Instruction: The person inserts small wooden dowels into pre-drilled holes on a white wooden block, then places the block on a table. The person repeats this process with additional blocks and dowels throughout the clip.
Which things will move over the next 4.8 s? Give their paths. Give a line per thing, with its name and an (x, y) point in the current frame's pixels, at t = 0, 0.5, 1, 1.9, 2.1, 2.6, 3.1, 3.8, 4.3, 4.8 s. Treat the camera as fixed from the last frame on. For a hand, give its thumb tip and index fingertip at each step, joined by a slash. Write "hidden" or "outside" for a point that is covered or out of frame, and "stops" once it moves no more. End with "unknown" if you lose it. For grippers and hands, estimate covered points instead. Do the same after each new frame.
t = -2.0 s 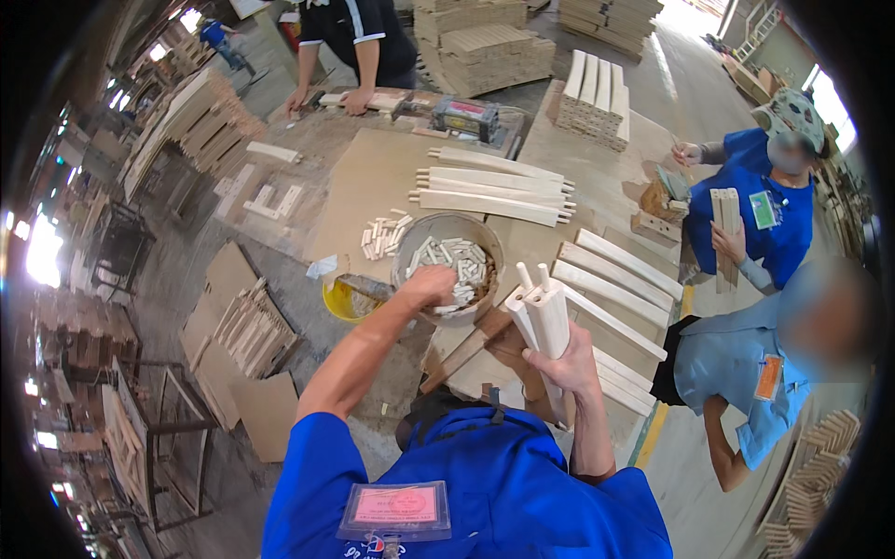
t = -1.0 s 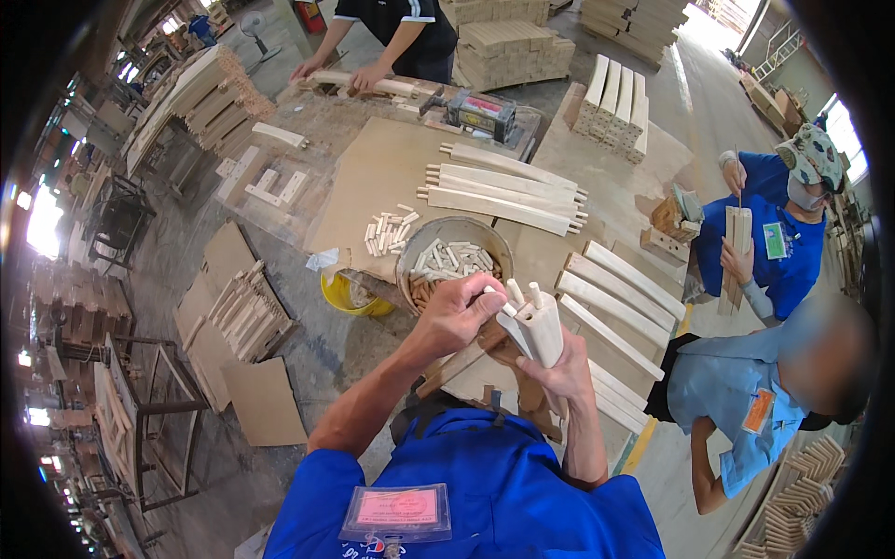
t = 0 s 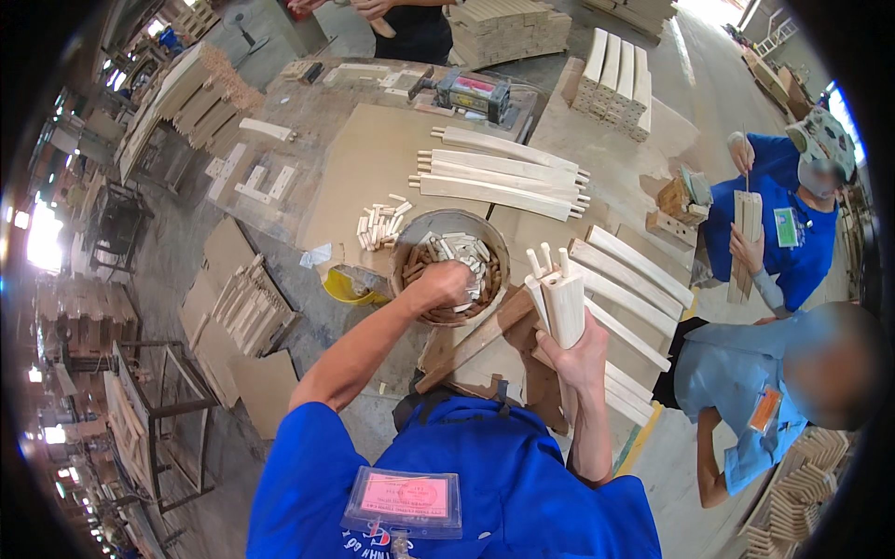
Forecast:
bundle of curved pale wooden slats: (562, 314) (528, 318) (505, 344) (514, 159) (509, 158) stops
bundle of curved pale wooden slats: (622, 395) (622, 395) (622, 395) (622, 395) (622, 395) (622, 395) (572, 391) (514, 413) (488, 399) (543, 326)
small wooden dowel: hidden (490, 289) (464, 330) hidden hidden hidden hidden hidden hidden hidden
small wooden dowel: hidden hidden hidden hidden hidden hidden hidden (498, 373) (474, 374) (528, 301)
left hand: (462, 287)/(460, 282) (484, 294)/(487, 280) (468, 341)/(462, 331) (345, 276)/(336, 263) (332, 317)/(327, 310) (415, 287)/(416, 277) (462, 289)/(459, 286) (494, 375)/(500, 367) (468, 381)/(483, 375) (472, 274)/(469, 267)
right hand: (544, 329)/(561, 301) (517, 347)/(533, 316) (502, 366)/(511, 326) (476, 164)/(474, 142) (472, 165)/(471, 140) (560, 375)/(568, 345) (537, 379)/(544, 352) (518, 411)/(528, 368) (489, 415)/(497, 370) (531, 368)/(545, 317)

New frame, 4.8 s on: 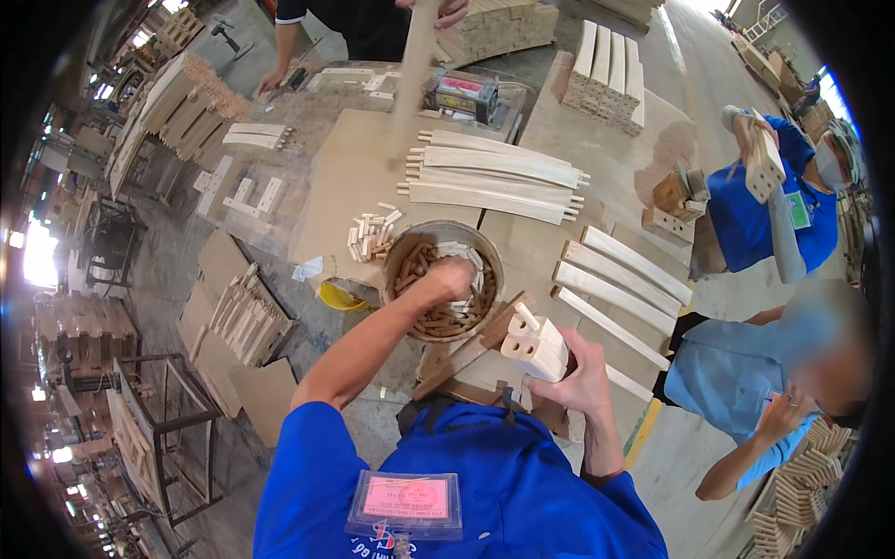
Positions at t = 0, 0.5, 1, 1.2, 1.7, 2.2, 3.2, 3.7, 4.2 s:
bundle of curved pale wooden slats: (538, 349) (521, 360) (497, 388) (494, 381) (544, 334) (516, 349) (562, 319) (521, 331) (504, 351)
small wooden dowel: hidden (465, 321) (449, 364) (452, 353) hidden hidden hidden hidden hidden
small wooden dowel: hidden hidden hidden hidden hidden hidden hidden (438, 297) (464, 361)
left hand: (470, 284)/(467, 277) (468, 319)/(472, 312) (464, 373)/(461, 356) (471, 368)/(469, 353) (475, 274)/(474, 267) (464, 340)/(460, 341) (455, 259)/(452, 257) (429, 303)/(435, 296) (448, 363)/(460, 354)
right hand: (528, 383)/(543, 331) (509, 393)/(522, 342) (493, 418)/(497, 367) (490, 412)/(497, 363) (527, 361)/(544, 312) (500, 375)/(518, 327) (540, 341)/(569, 299) (502, 361)/(528, 313) (487, 376)/(508, 331)

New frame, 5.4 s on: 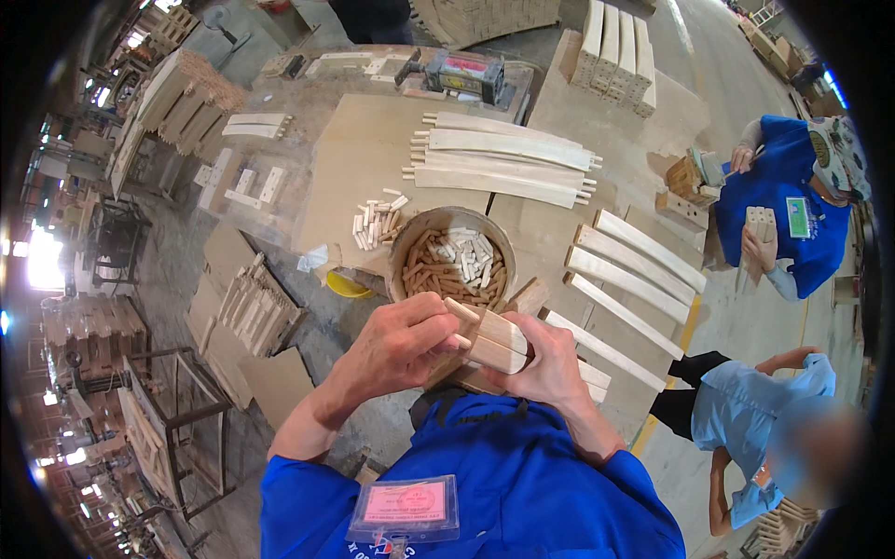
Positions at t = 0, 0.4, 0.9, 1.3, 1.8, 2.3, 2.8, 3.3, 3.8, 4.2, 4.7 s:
bundle of curved pale wooden slats: (494, 344) (609, 338) (524, 340) (542, 324) (674, 343) (553, 355) (515, 374) (504, 382) (490, 352) (530, 337) (508, 357)
small wooden dowel: hidden hidden hidden hidden hidden (436, 254) (474, 368) (469, 366) (467, 315) (513, 291) (483, 317)
left hand: (461, 340)/(450, 331) (513, 366)/(500, 300) (555, 363)/(550, 326) (557, 347)/(574, 323) (457, 249)/(461, 245) (436, 258)/(440, 250) (475, 372)/(476, 359) (463, 370)/(463, 362) (460, 312)/(464, 306) (452, 268)/(455, 262) (458, 347)/(463, 338)
right hand: (487, 370)/(499, 318) (740, 320)/(708, 264) (557, 405)/(600, 363) (555, 372)/(589, 315) (656, 383)/(661, 306) (537, 394)/(548, 332) (512, 411)/(507, 353) (506, 410)/(505, 357) (496, 390)/(506, 340) (518, 379)/(531, 323) (499, 397)/(505, 338)

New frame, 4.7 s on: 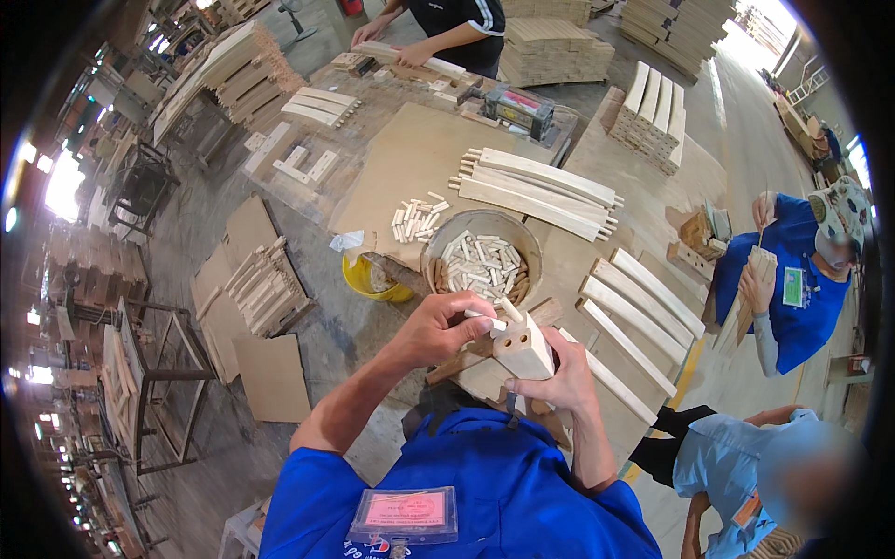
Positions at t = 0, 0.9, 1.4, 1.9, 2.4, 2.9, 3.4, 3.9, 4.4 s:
bundle of curved pale wooden slats: (524, 349) (508, 361) (558, 340) (527, 345) (505, 373) (533, 358) (551, 336) (528, 335) (533, 328)
small wooden dowel: hidden hidden hidden hidden hidden hidden (503, 263) (497, 311) (499, 292)
left hand: (486, 324)/(492, 318) (497, 324)/(488, 321) (489, 294)/(491, 292) (489, 314)/(509, 300) (472, 362)/(490, 351) (498, 285)/(500, 280) (506, 260)/(511, 262) (502, 310)/(506, 306) (505, 301)/(501, 280)
right hand: (511, 386)/(524, 333) (502, 385)/(521, 342) (543, 370)/(560, 321) (519, 384)/(530, 337) (502, 409)/(501, 358) (526, 391)/(534, 354) (535, 366)/(555, 329) (510, 362)/(537, 319) (513, 358)/(537, 312)

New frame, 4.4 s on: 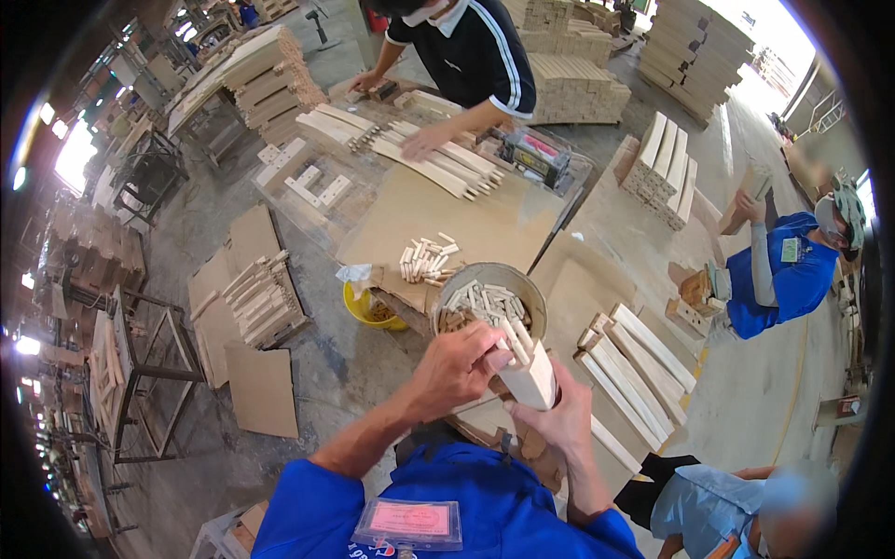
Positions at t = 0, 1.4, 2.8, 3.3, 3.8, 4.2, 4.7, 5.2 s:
bundle of curved pale wooden slats: (529, 377) (556, 217) stops
pair of curved pale wooden slats: (613, 444) (613, 444) (585, 409) (553, 437) (541, 445) (554, 424) (564, 415) (550, 395)
small wooden dowel: hidden hidden hidden (542, 415) (516, 423) (516, 393) (514, 384) (525, 352)
left hand: (506, 357)/(503, 337) (376, 350)/(373, 347) (506, 316)/(504, 307) (541, 418)/(547, 411) (499, 430)/(500, 425) (510, 390)/(505, 391) (513, 381)/(497, 386) (521, 340)/(519, 339)
right hand: (508, 408)/(534, 364) (555, 266)/(557, 240) (569, 402)/(588, 388) (549, 456)/(561, 415) (538, 462)/(546, 419) (547, 444)/(556, 399) (559, 432)/(556, 387) (552, 428)/(562, 379)

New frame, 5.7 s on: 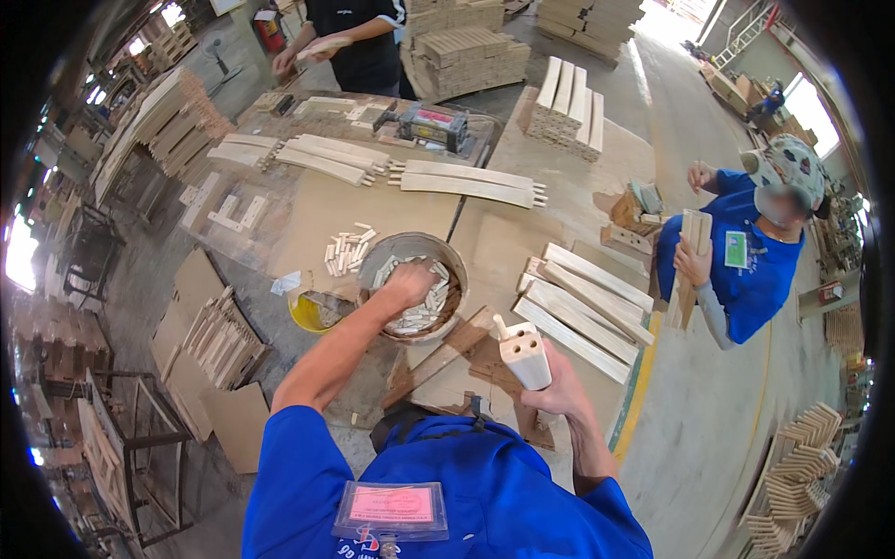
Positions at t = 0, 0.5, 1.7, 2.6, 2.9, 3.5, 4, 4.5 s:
pair of curved pale wooden slats: (527, 358) (494, 378) (488, 363) (477, 377) (474, 379) (482, 374) (516, 352) (495, 348)
small wooden dowel: hidden hidden hidden (440, 367) (447, 361) (460, 344) hidden hidden
left hand: (428, 282)/(435, 277) (453, 363)/(462, 353) (438, 288)/(446, 280) (428, 367)/(438, 359) (439, 368)/(442, 356) (453, 352)/(462, 338) (440, 288)/(446, 282) (447, 327)/(453, 320)
right hand: (521, 393)/(519, 345) (501, 401)/(491, 351) (496, 400)/(494, 351) (492, 406)/(483, 361) (488, 408)/(480, 364) (494, 402)/(489, 359) (511, 390)/(516, 350) (494, 378)/(503, 333)

